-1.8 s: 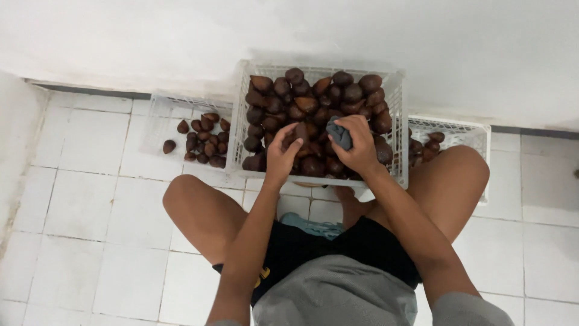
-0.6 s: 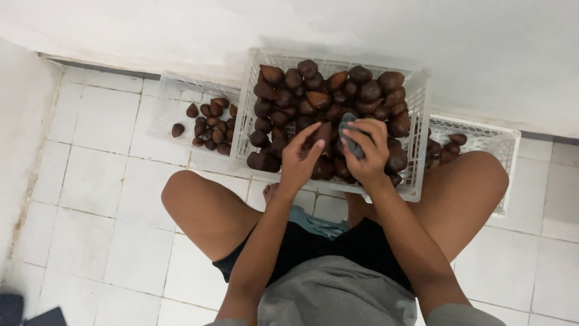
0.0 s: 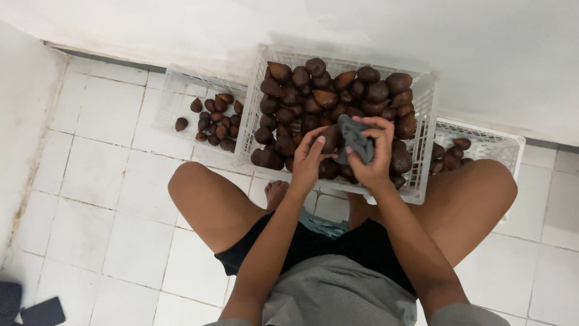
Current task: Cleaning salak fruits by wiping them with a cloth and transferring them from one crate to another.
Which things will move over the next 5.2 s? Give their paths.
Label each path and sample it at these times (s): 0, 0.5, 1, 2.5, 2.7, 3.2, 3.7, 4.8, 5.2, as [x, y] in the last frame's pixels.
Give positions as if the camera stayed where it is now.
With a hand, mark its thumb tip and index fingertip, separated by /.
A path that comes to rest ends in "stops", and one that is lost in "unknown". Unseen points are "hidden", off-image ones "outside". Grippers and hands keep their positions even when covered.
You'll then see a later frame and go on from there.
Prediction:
brown salak fruit: [330, 139] [333, 137] [335, 139] [328, 145] [332, 148] [330, 135] [343, 144] [332, 147] [340, 139]
left hand: [322, 137]/[328, 127] [328, 138]/[330, 126] [330, 139]/[331, 125] [339, 146]/[333, 127] [345, 151]/[338, 135] [339, 142]/[323, 125] [355, 153]/[342, 132] [344, 150]/[335, 130] [348, 151]/[332, 129]
right hand: [348, 142]/[363, 137] [379, 126]/[383, 120] [388, 121]/[370, 127] [340, 150]/[340, 120] [345, 144]/[342, 117] [357, 136]/[365, 112] [367, 120]/[362, 115] [344, 137]/[342, 126] [364, 127]/[365, 116]

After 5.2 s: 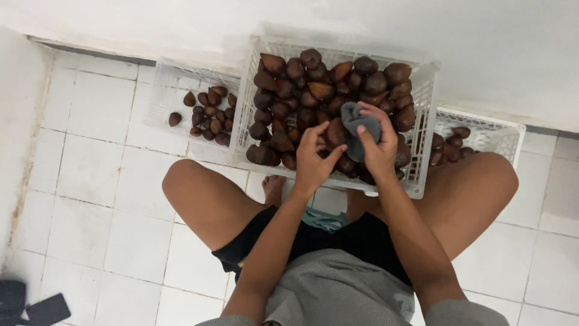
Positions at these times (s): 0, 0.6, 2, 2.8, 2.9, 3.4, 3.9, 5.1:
brown salak fruit: [337, 133] [335, 133] [334, 138] [330, 133] [336, 133] [319, 137] [321, 132] [330, 134]
gray cloth: [358, 129] [357, 131] [349, 127] [345, 132] [351, 130] [339, 135] [352, 129] [345, 133]
left hand: [344, 146]/[327, 123] [342, 144]/[327, 123] [340, 147]/[336, 122] [339, 142]/[320, 127] [345, 147]/[325, 129] [329, 138]/[319, 113] [323, 139]/[317, 116] [337, 139]/[326, 125]
right hand: [360, 121]/[362, 110] [353, 129]/[357, 121] [345, 128]/[346, 119] [350, 129]/[348, 109] [356, 122]/[351, 109] [342, 141]/[341, 118] [370, 119]/[358, 117] [352, 128]/[348, 112]

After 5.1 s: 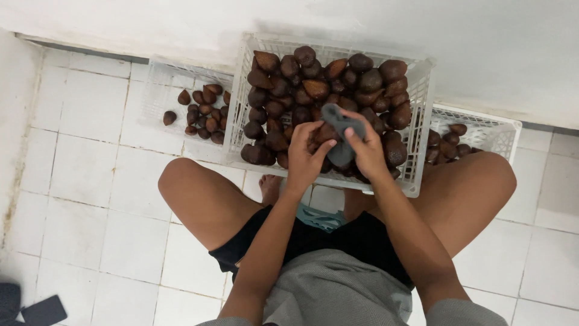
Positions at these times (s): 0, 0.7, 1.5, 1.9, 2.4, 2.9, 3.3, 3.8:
brown salak fruit: [326, 134] [328, 143] [327, 142] [325, 130] [336, 137] [322, 130] [303, 120] [318, 134]
left hand: [332, 139]/[322, 124] [335, 144]/[326, 141] [334, 144]/[327, 138] [327, 139]/[313, 127] [331, 146]/[322, 124] [332, 136]/[320, 118] [296, 124]/[295, 113] [322, 142]/[315, 116]
right hand: [348, 128]/[343, 112] [338, 128]/[334, 120] [338, 127]/[335, 117] [369, 113]/[360, 114] [359, 114]/[346, 120] [336, 130]/[336, 108] [345, 130]/[343, 119] [338, 133]/[340, 114]

